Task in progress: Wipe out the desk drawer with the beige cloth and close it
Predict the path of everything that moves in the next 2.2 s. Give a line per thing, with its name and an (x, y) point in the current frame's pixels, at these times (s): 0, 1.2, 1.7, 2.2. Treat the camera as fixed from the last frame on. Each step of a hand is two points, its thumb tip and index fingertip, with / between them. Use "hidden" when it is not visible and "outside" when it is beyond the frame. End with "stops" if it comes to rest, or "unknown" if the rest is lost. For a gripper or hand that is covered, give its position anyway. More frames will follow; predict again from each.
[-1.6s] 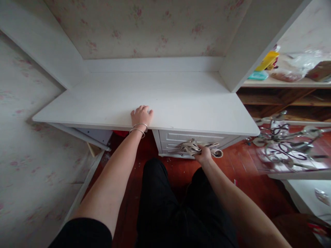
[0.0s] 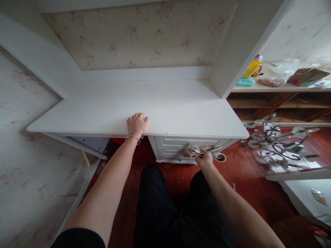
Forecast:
beige cloth: (201, 152) (160, 111) stops
right hand: (198, 145)/(197, 139) (161, 125)/(160, 124) (178, 119)/(172, 115) (175, 125)/(172, 117)

